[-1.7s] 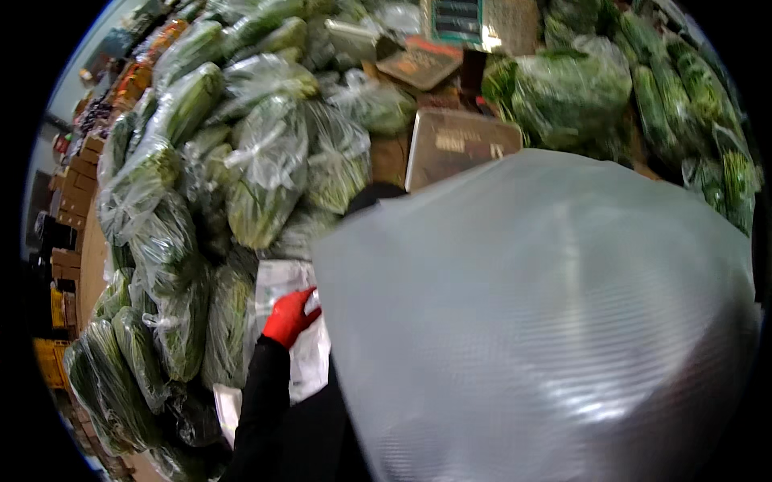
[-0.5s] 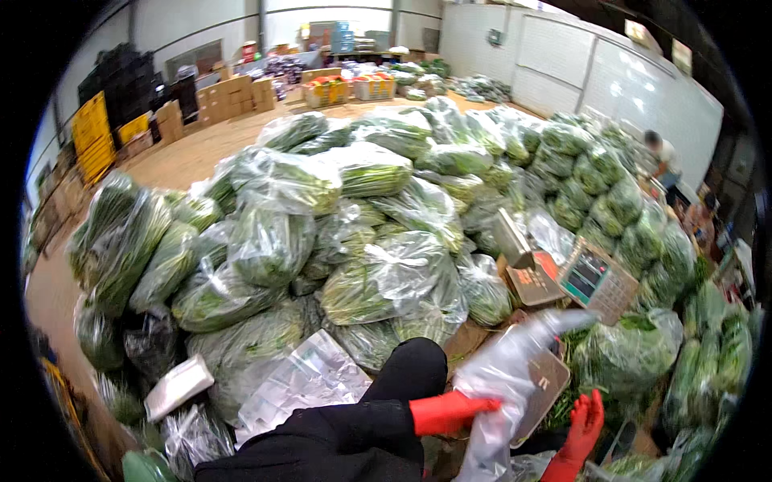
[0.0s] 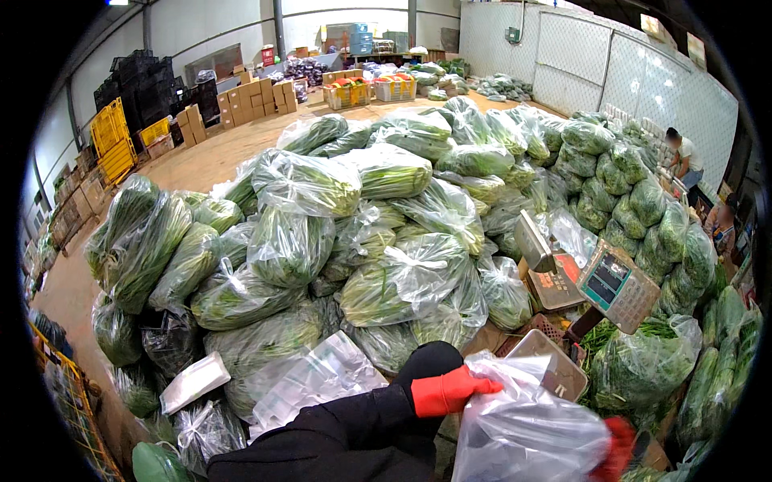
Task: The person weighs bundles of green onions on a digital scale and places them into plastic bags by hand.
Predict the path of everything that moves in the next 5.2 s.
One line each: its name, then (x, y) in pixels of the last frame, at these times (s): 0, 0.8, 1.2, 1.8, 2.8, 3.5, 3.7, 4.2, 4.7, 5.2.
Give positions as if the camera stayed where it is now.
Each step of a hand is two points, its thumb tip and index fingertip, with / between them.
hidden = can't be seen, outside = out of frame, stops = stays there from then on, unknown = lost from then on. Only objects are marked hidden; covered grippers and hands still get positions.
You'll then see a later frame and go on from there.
clear plastic bag: (525, 428) (508, 409) (532, 410) (498, 454) (506, 446) (516, 449) (499, 453) (531, 421) (530, 388) (563, 388)
left hand: (497, 386)/(507, 383) (482, 376)/(492, 362) (482, 407)/(486, 404) (537, 430)/(523, 423) (528, 402)/(520, 395) (537, 419)/(535, 393) (532, 435)/(528, 431) (470, 349)/(471, 354) (456, 309)/(465, 297) (538, 437)/(577, 374)
right hand: (561, 422)/(570, 412) (602, 439)/(580, 415) (597, 441)/(599, 434) (574, 431)/(569, 435) (551, 445)/(548, 452) (564, 437)/(564, 437) (519, 440)/(528, 435) (612, 466)/(609, 481) (634, 455)/(632, 446) (624, 429)/(616, 420)

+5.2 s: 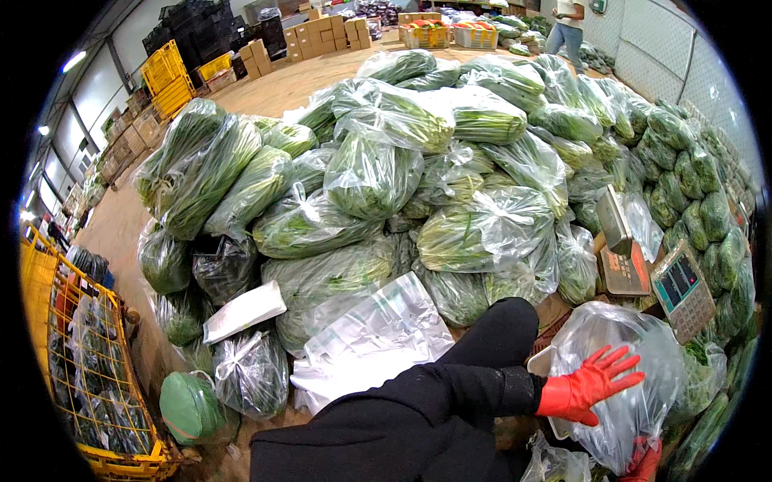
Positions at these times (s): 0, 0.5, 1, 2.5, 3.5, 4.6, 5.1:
clear plastic bag: (615, 380) (582, 427) (638, 378) (623, 359) (594, 359) stops
left hand: (588, 423)/(642, 369) (608, 355)/(618, 346) (645, 266)/(649, 259) (599, 274)/(593, 261) (563, 460)/(567, 458) outside (588, 363)/(610, 304)
right hand: (653, 440)/(648, 429) (651, 453)/(660, 434) (676, 448)/(690, 436) (691, 382)/(713, 370) outside outside outside

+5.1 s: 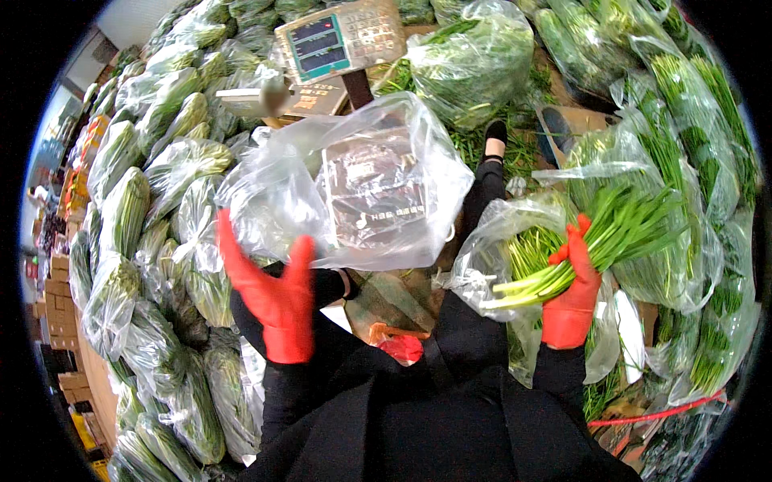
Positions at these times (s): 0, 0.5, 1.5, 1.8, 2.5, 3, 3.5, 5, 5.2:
clear plastic bag: (350, 190) (355, 184) (366, 185) stops
bunch of green onions: (591, 247) (286, 188) (367, 188) stops
bunch of green onions: hidden hidden hidden hidden (540, 264) (535, 289) (530, 316) (544, 284) (531, 276)
left hand: (311, 244)/(231, 213) (224, 177)/(224, 172) (335, 221)/(327, 185) (483, 356)/(488, 341) (473, 355)/(481, 341) (541, 317)/(542, 276) (530, 318)/(541, 314) (514, 356)/(523, 341) (507, 350)/(517, 338)
right hand: (572, 235)/(580, 220) (379, 190)/(367, 174) (549, 352)/(539, 355) (538, 330)/(549, 324) (551, 291)/(559, 277) (523, 343)/(548, 308) (513, 325)/(558, 273) (548, 323)/(547, 319) (554, 326)/(550, 318)

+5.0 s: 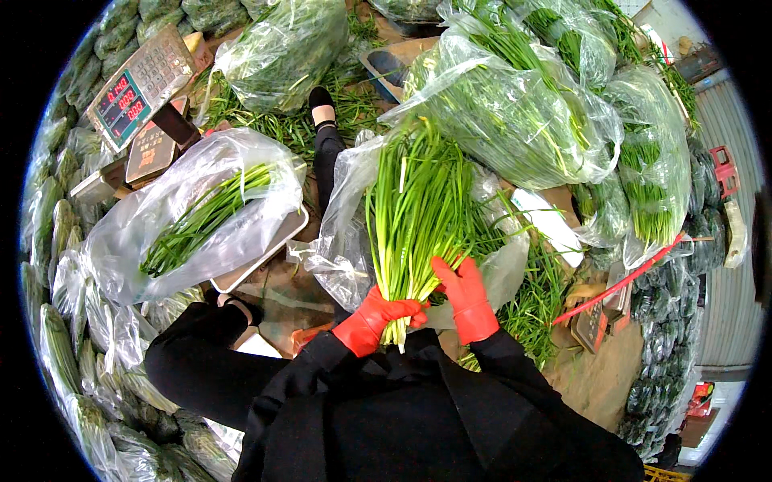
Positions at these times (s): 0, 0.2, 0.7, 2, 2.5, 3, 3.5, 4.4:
bunch of green onions: (416, 223) (398, 221) (391, 215) (385, 200) (386, 202) (418, 189) (194, 75) (194, 210)
left hand: (418, 306)/(423, 287) (409, 304)/(415, 287) (404, 296)/(405, 278) (387, 311)/(391, 294) (385, 306)/(391, 288) (388, 275)/(385, 247) (185, 228)/(180, 212) (112, 235)/(101, 198)
right hand: (440, 259)/(439, 254) (447, 259)/(440, 252) (453, 273)/(448, 271) (507, 193)/(505, 201) (516, 196)/(508, 201) (431, 240)/(398, 237) (182, 200)/(170, 161) (348, 89)/(335, 89)

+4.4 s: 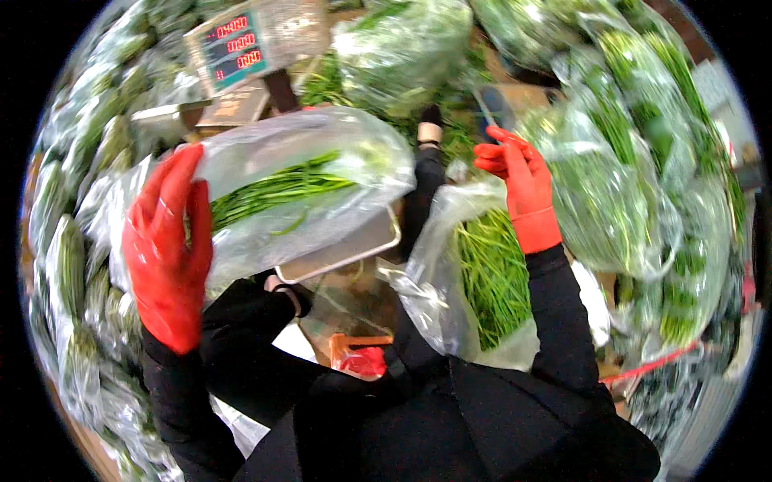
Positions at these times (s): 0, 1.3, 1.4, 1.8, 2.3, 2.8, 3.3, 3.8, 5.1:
loose green onion leaves: hidden hidden hidden hidden (364, 129) (519, 244) hidden hidden hidden
left hand: (205, 196)/(208, 148) (234, 173)/(223, 119) (234, 176)/(221, 125) (232, 177)/(225, 127) (272, 170)/(274, 161) (337, 192)/(326, 159) (311, 211)/(306, 197) (446, 336)/(466, 308) (449, 326)/(464, 298)
right hand: (509, 144)/(491, 134) (331, 161)/(331, 156) (331, 156)/(327, 153) (331, 162)/(316, 156) (342, 121)/(337, 118) (509, 207)/(502, 211) (607, 375)/(619, 365) (492, 240)/(501, 223) (492, 289)/(503, 266)

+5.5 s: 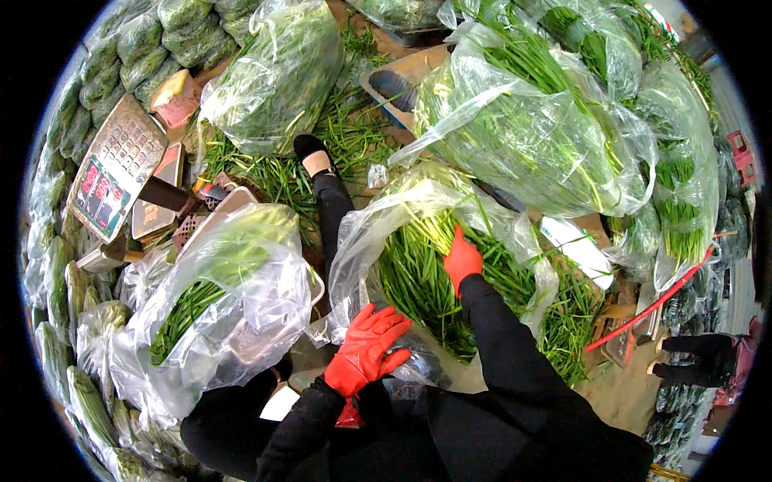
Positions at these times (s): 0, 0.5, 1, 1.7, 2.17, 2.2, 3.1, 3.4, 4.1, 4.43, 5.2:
bunch of green onions: (442, 247) (486, 286) (440, 324) (448, 331) (595, 307) (582, 301) (444, 319) (435, 286) (426, 282) (433, 303) (427, 281)
left hand: (407, 355)/(410, 325) (419, 342)/(407, 290) (438, 322)/(437, 285) (446, 329)/(459, 298) (397, 299)/(392, 280) (389, 294)/(384, 278) (432, 392)/(437, 385) (425, 363)/(429, 351) (394, 354)/(396, 311) (389, 351)/(393, 315) (386, 346)/(393, 313)
right hand: (444, 258)/(460, 227) (494, 339)/(499, 308) (469, 356)/(469, 327) (435, 363)/(417, 316) (646, 271)/(644, 223) (644, 263)/(645, 217) (481, 340)/(476, 326) (434, 358)/(419, 355) (436, 334)/(437, 342) (415, 383)/(419, 372) (420, 313)/(429, 335)

